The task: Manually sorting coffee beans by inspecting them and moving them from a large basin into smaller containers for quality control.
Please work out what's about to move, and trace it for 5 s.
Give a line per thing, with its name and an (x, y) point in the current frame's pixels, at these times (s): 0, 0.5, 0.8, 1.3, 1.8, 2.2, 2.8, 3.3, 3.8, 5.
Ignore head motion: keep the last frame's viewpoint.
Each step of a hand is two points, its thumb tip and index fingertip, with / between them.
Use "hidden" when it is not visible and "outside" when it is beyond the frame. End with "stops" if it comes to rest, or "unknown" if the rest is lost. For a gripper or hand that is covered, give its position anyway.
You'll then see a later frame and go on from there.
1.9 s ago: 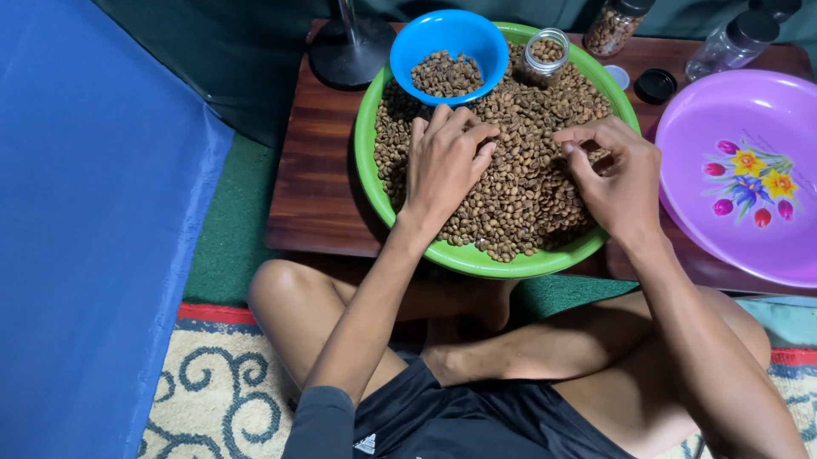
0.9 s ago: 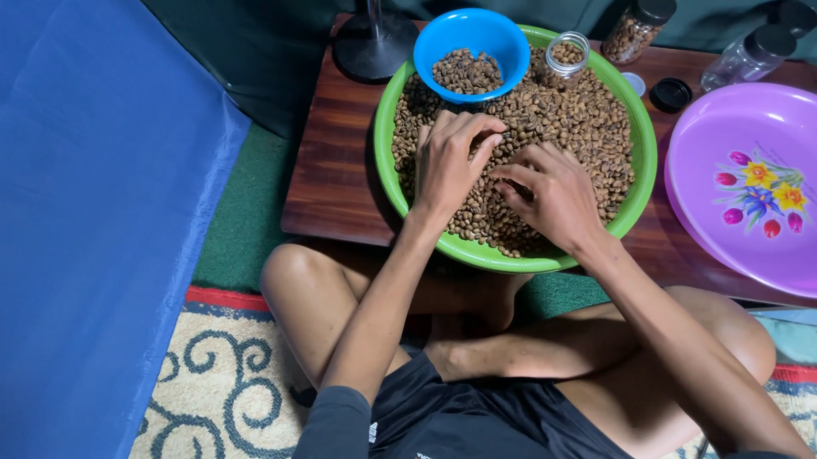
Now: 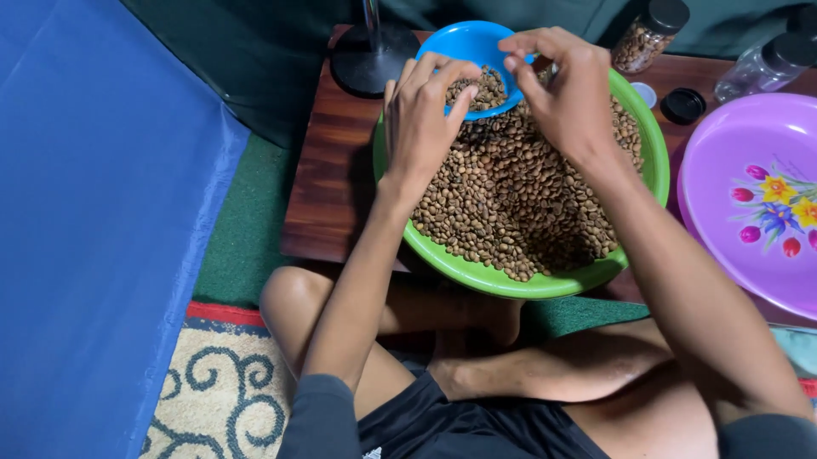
pile of brown coffee beans: (511, 191) (511, 195) (514, 199) (530, 207) (521, 180) (523, 205) (522, 192) (519, 196) (526, 180) (519, 191)
left hand: (469, 92)/(475, 74) (431, 243)/(437, 236) (476, 246)/(474, 237) (478, 194)/(483, 192) (504, 258)/(509, 258) (501, 191)/(509, 185) (416, 183)/(437, 138) (441, 208)/(463, 187) (504, 231)/(509, 233) (426, 207)/(445, 174)
right hand: (515, 63)/(503, 41) (563, 297)/(537, 280) (508, 278)/(499, 270) (611, 200)/(585, 197) (540, 263)/(522, 258) (547, 202)/(528, 184) (619, 199)/(606, 149) (591, 215)/(577, 187) (545, 236)/(523, 225) (595, 218)/(577, 196)

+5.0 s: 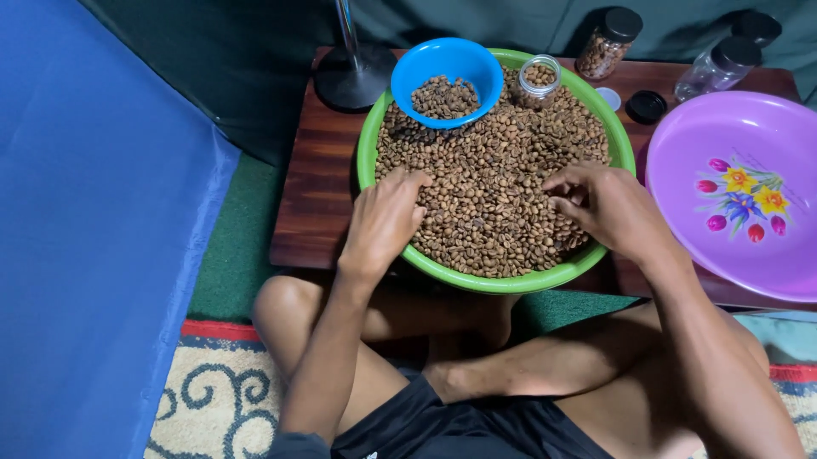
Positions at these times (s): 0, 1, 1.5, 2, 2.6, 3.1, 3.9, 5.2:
left hand: (408, 209)/(424, 177) (450, 181)/(457, 163) (470, 215)/(480, 210) (470, 158)/(493, 146) (478, 148)/(483, 143) (463, 147)/(473, 133) (462, 149)/(472, 131) (387, 183)/(414, 145)
right hand: (566, 210)/(548, 191) (551, 184)/(545, 166) (536, 194)/(521, 182) (532, 163)/(524, 151) (546, 127)/(540, 115) (530, 140)/(524, 128) (527, 151)/(520, 138) (562, 173)/(532, 147)

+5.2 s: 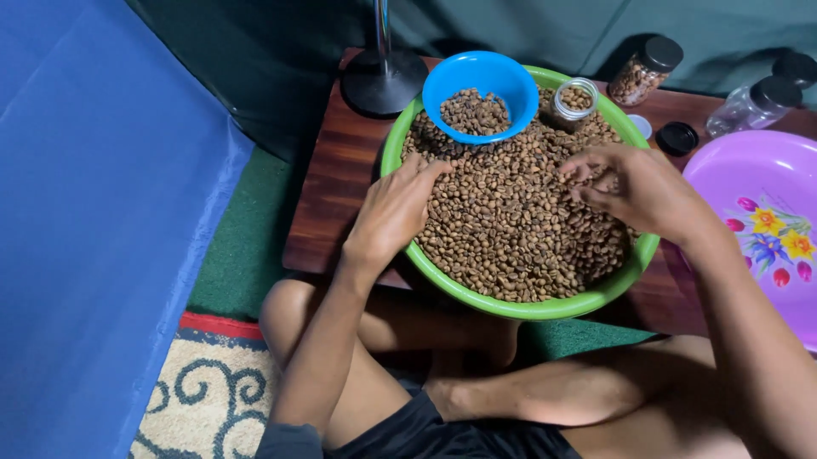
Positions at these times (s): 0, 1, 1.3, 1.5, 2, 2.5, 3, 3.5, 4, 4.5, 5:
pile of brown coffee beans: (511, 207) (527, 210) (535, 215) (536, 215) (526, 210) stops
left hand: (413, 197)/(444, 161) (472, 266)/(461, 218) (512, 235)/(509, 193) (502, 206)/(506, 190) (504, 163)/(520, 156) (494, 170)/(512, 166) stops
right hand: (594, 202)/(565, 173) (593, 278)/(590, 238) (574, 240)/(568, 204) (590, 229)/(585, 205) (582, 174)/(553, 172) (572, 179)/(549, 171) (542, 195)/(539, 182) (542, 194)/(533, 180) (533, 193)/(526, 182) (545, 190)/(542, 182) (565, 179)/(557, 166)

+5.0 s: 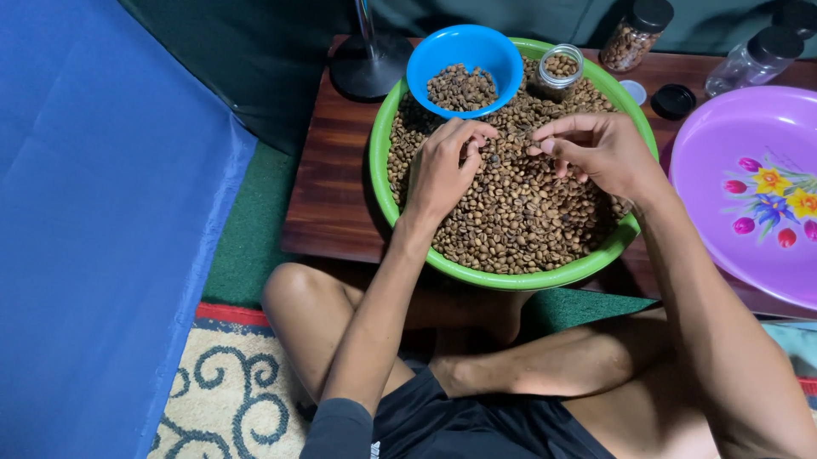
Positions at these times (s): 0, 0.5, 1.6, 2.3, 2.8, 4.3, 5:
left hand: (472, 146)/(492, 136) (474, 140)/(473, 142) (470, 147)/(502, 136) (465, 148)/(494, 135) (477, 153)/(499, 133) (483, 93)/(487, 86) (491, 228)/(495, 214)
right hand: (549, 148)/(541, 136) (577, 190)/(568, 157) (540, 173)/(520, 162) (547, 169)/(541, 157) (575, 148)/(567, 132) (517, 101)/(507, 89) (542, 221)/(524, 207)

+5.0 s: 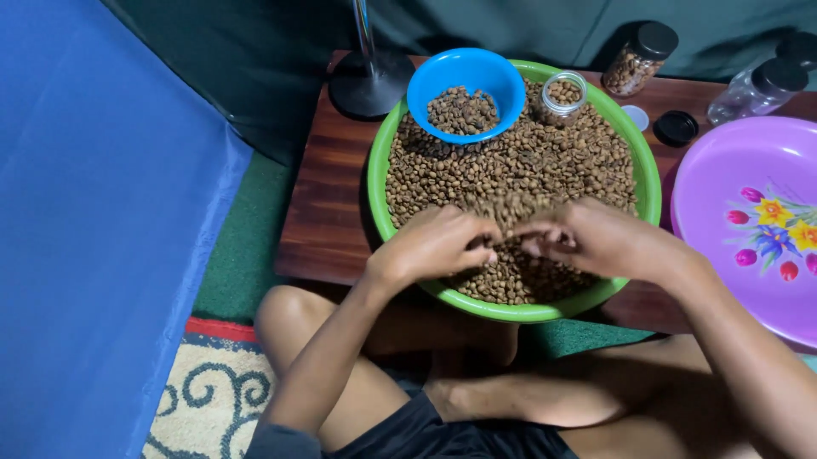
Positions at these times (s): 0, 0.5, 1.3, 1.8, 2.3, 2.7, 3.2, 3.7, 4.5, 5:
left hand: (486, 257)/(490, 242) (462, 295)/(469, 288) (432, 265)/(436, 261) (484, 177)/(515, 159) (509, 175)/(519, 165) (512, 180)/(525, 166) (513, 162)/(519, 151) (489, 156)/(498, 143) (496, 162)/(496, 151) (493, 156)/(502, 148)
right hand: (538, 252)/(520, 237) (607, 290)/(580, 288) (607, 272)/(581, 265) (550, 194)/(540, 171) (570, 169)/(562, 160) (575, 169)/(568, 157) (575, 168)/(570, 155) (529, 181)/(521, 166) (540, 199)/(533, 187) (525, 208)/(517, 190)

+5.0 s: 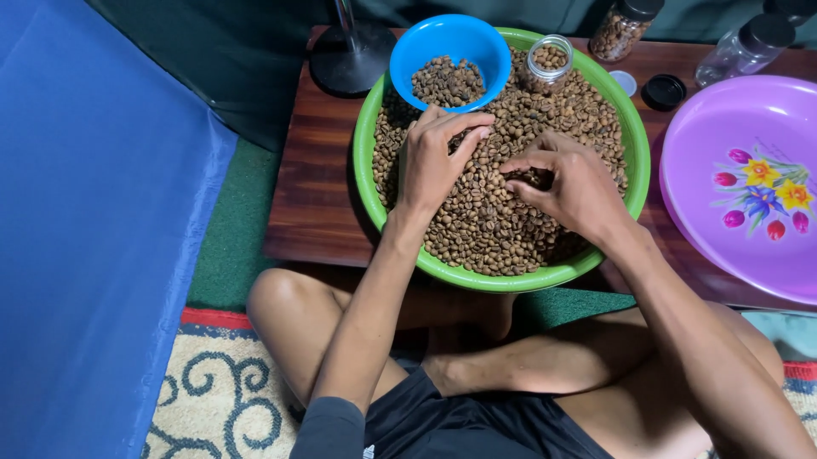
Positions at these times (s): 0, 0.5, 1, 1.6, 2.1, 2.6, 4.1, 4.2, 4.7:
pile of brown coffee beans: (493, 181) (493, 181) (493, 181) (493, 181) (493, 181) (493, 181) (507, 188) (506, 192) (503, 180)
left hand: (483, 131)/(492, 122) (481, 132)/(492, 122) (486, 133)/(492, 123) (486, 134)/(494, 123) (488, 134)/(495, 123) (486, 134)/(493, 124) (476, 169)/(484, 121) (462, 184)/(460, 172) (484, 229)/(494, 219)
right hand: (516, 183)/(508, 166) (526, 169)/(517, 159) (508, 188)/(495, 177) (500, 199)/(487, 187) (497, 198)/(486, 191) (521, 174)/(512, 160) (577, 166)/(536, 146) (605, 183)/(561, 180) (551, 232)/(510, 221)

